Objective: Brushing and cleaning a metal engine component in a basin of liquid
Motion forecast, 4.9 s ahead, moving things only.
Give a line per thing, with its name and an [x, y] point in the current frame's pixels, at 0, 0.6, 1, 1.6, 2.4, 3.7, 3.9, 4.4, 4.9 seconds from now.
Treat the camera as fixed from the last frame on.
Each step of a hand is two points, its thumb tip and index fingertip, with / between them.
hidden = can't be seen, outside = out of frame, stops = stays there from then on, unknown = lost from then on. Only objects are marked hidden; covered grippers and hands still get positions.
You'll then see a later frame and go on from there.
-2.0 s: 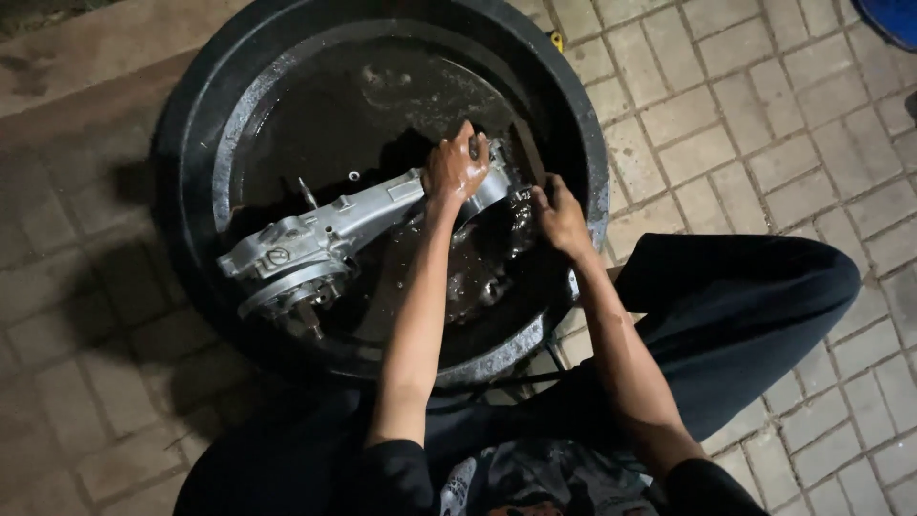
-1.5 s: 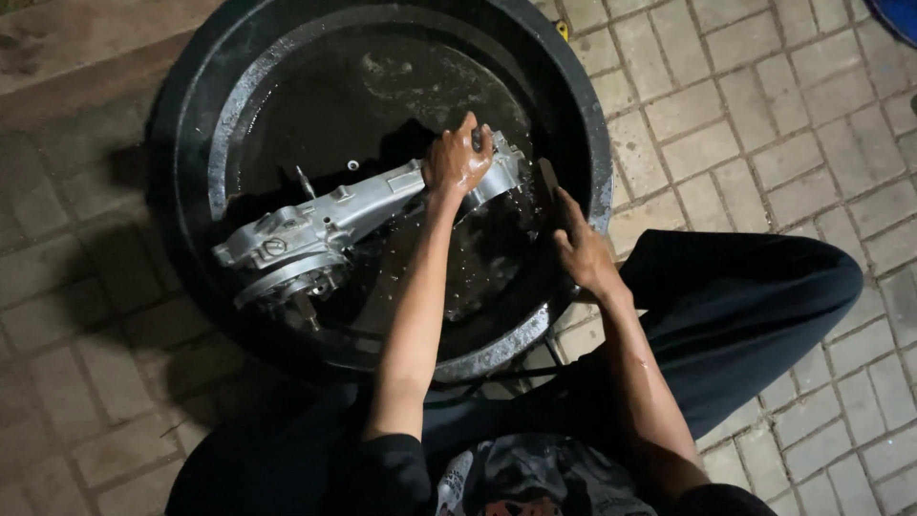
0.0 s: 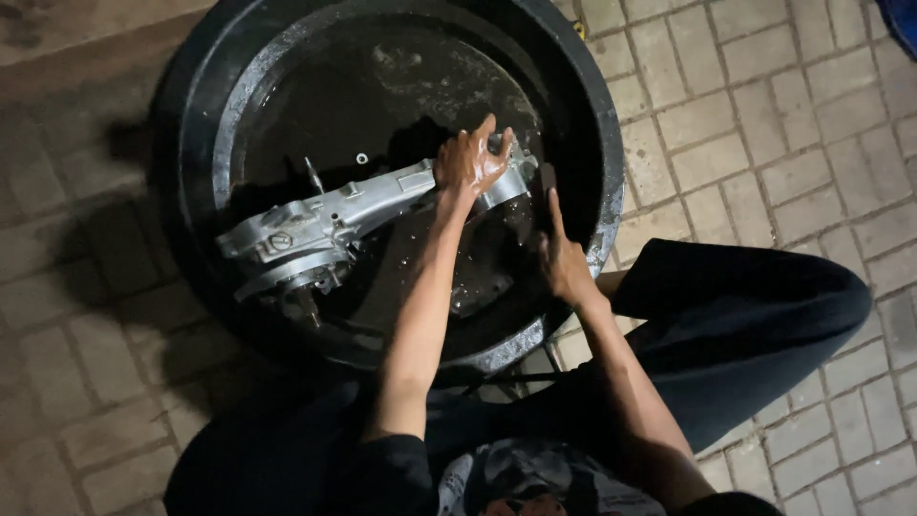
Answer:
dark scrubbing brush: [552, 205] [540, 156] [548, 181] [584, 192] [598, 194] [551, 193] [546, 194] [539, 194] [538, 180]
left hand: [509, 133]/[492, 135] [509, 142]/[492, 126] [510, 140]/[494, 137] [506, 142]/[491, 140] [482, 174]/[483, 122] [497, 167]/[487, 125] [493, 170]/[482, 129] [491, 163]/[464, 125] [496, 162]/[465, 126]
right hand: [542, 241]/[553, 193] [532, 185]/[541, 142] [544, 208]/[553, 168] [589, 229]/[592, 253] [582, 251]/[579, 249] [559, 211]/[560, 175] [553, 217]/[552, 177] [545, 216]/[541, 175] [541, 199]/[539, 158]

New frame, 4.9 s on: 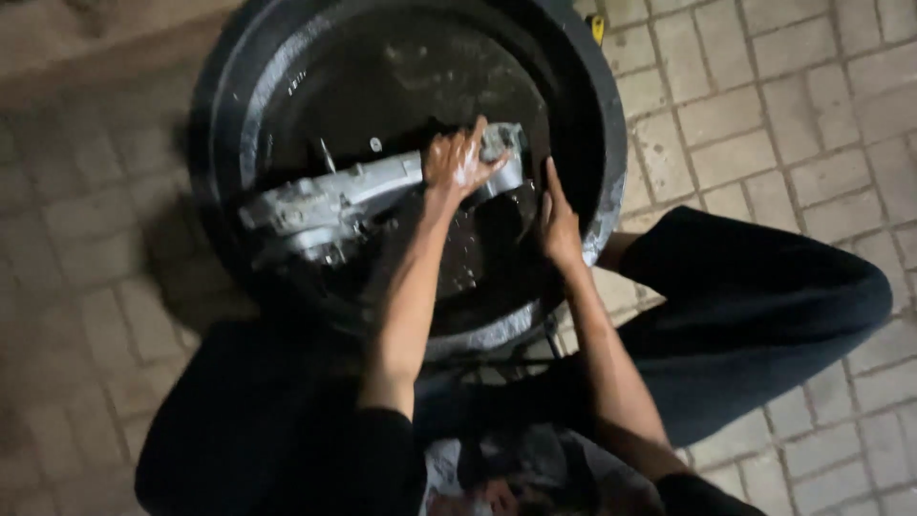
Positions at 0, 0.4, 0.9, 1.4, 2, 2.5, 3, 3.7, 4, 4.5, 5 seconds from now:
dark scrubbing brush: [543, 175] [540, 185] [543, 180] [543, 161] [539, 165] [556, 174] [550, 183] [543, 161] [555, 193] [555, 183] [537, 167]
right hand: [546, 194]/[545, 152] [539, 203]/[543, 163] [548, 196]/[553, 155] [541, 174]/[550, 137] [538, 178]/[547, 139] [559, 188]/[566, 150] [553, 199]/[559, 165] [535, 181]/[544, 140] [551, 235]/[559, 191] [563, 216]/[554, 164] [544, 196]/[532, 144]

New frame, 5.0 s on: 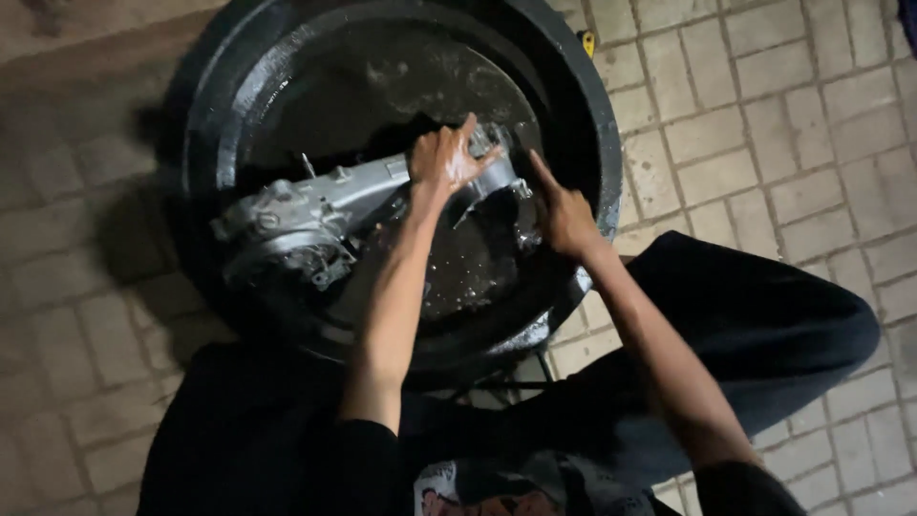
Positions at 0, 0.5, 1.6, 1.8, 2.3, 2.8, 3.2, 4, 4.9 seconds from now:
dark scrubbing brush: [534, 175] [537, 159] [551, 195] [536, 157] [537, 153] [544, 157] [544, 149] [547, 187] [552, 201]
right hand: [541, 204]/[530, 152] [544, 174]/[537, 132] [555, 241]/[551, 184] [539, 186]/[543, 131] [538, 184]/[542, 131] [546, 192]/[551, 133] [540, 175]/[549, 125] [557, 236]/[554, 174] [558, 252]/[558, 186]

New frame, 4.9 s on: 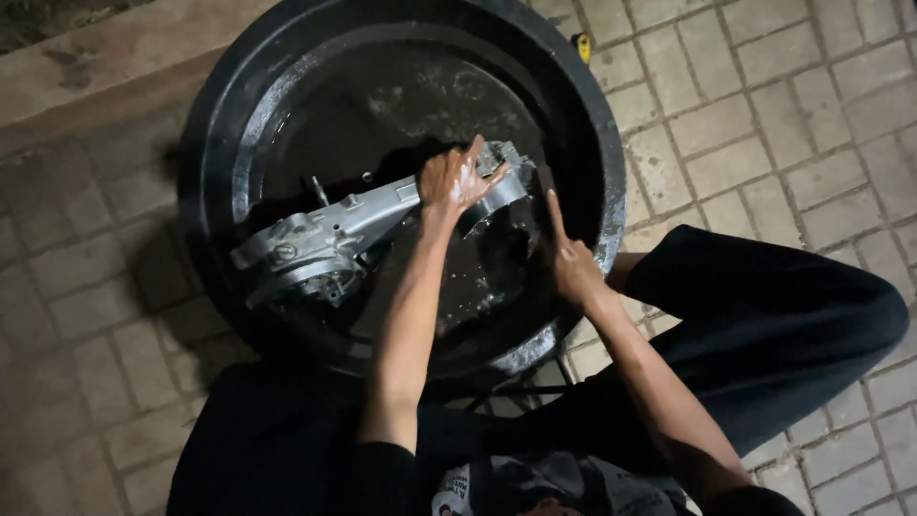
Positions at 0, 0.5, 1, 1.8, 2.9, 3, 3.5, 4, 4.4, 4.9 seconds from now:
dark scrubbing brush: [549, 209] [549, 212] [547, 202] [536, 177] [541, 203] [533, 182] [531, 172] [529, 169] [533, 185] [537, 175]
right hand: [559, 259]/[554, 194] [555, 261]/[556, 197] [552, 253]/[551, 191] [546, 225]/[536, 158] [548, 255]/[545, 191] [544, 231]/[541, 161] [543, 227]/[539, 155] [537, 222]/[539, 148] [542, 233]/[540, 168] [547, 222]/[548, 155]

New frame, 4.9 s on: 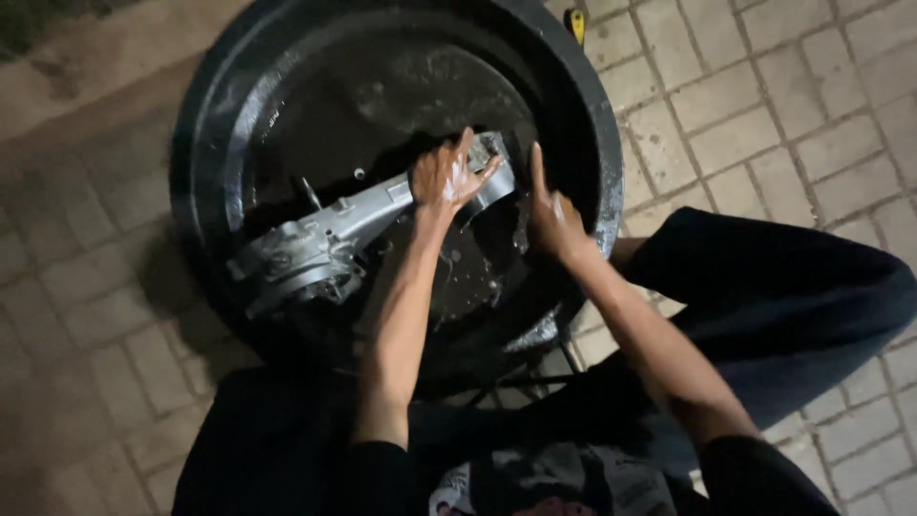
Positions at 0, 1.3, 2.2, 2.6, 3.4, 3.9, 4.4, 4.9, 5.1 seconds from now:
dark scrubbing brush: [529, 169] [541, 202] [542, 200] [525, 165] [523, 155] [521, 154] [524, 155] [523, 143] [541, 192]
right hand: [541, 217]/[539, 148] [546, 256]/[549, 189] [548, 241]/[545, 175] [533, 214]/[534, 144] [529, 196]/[538, 129] [533, 197]/[536, 127] [535, 190]/[537, 129] [537, 182]/[538, 117] [549, 245]/[548, 180]

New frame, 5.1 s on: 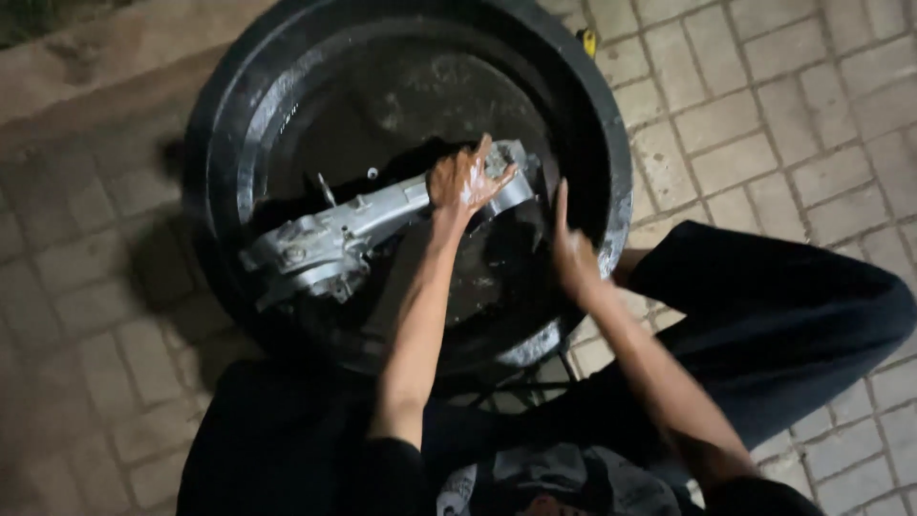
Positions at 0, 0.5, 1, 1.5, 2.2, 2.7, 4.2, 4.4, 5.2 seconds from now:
dark scrubbing brush: [555, 199] [554, 206] [550, 192] [552, 194] [540, 158] [541, 155] [548, 178] [552, 193] [558, 200]
right hand: [560, 251]/[561, 188] [567, 258]/[563, 194] [554, 251]/[561, 178] [558, 250]/[563, 179] [541, 205]/[556, 135] [539, 203]/[556, 132] [547, 226]/[560, 161] [557, 245]/[566, 177] [560, 252]/[571, 188]

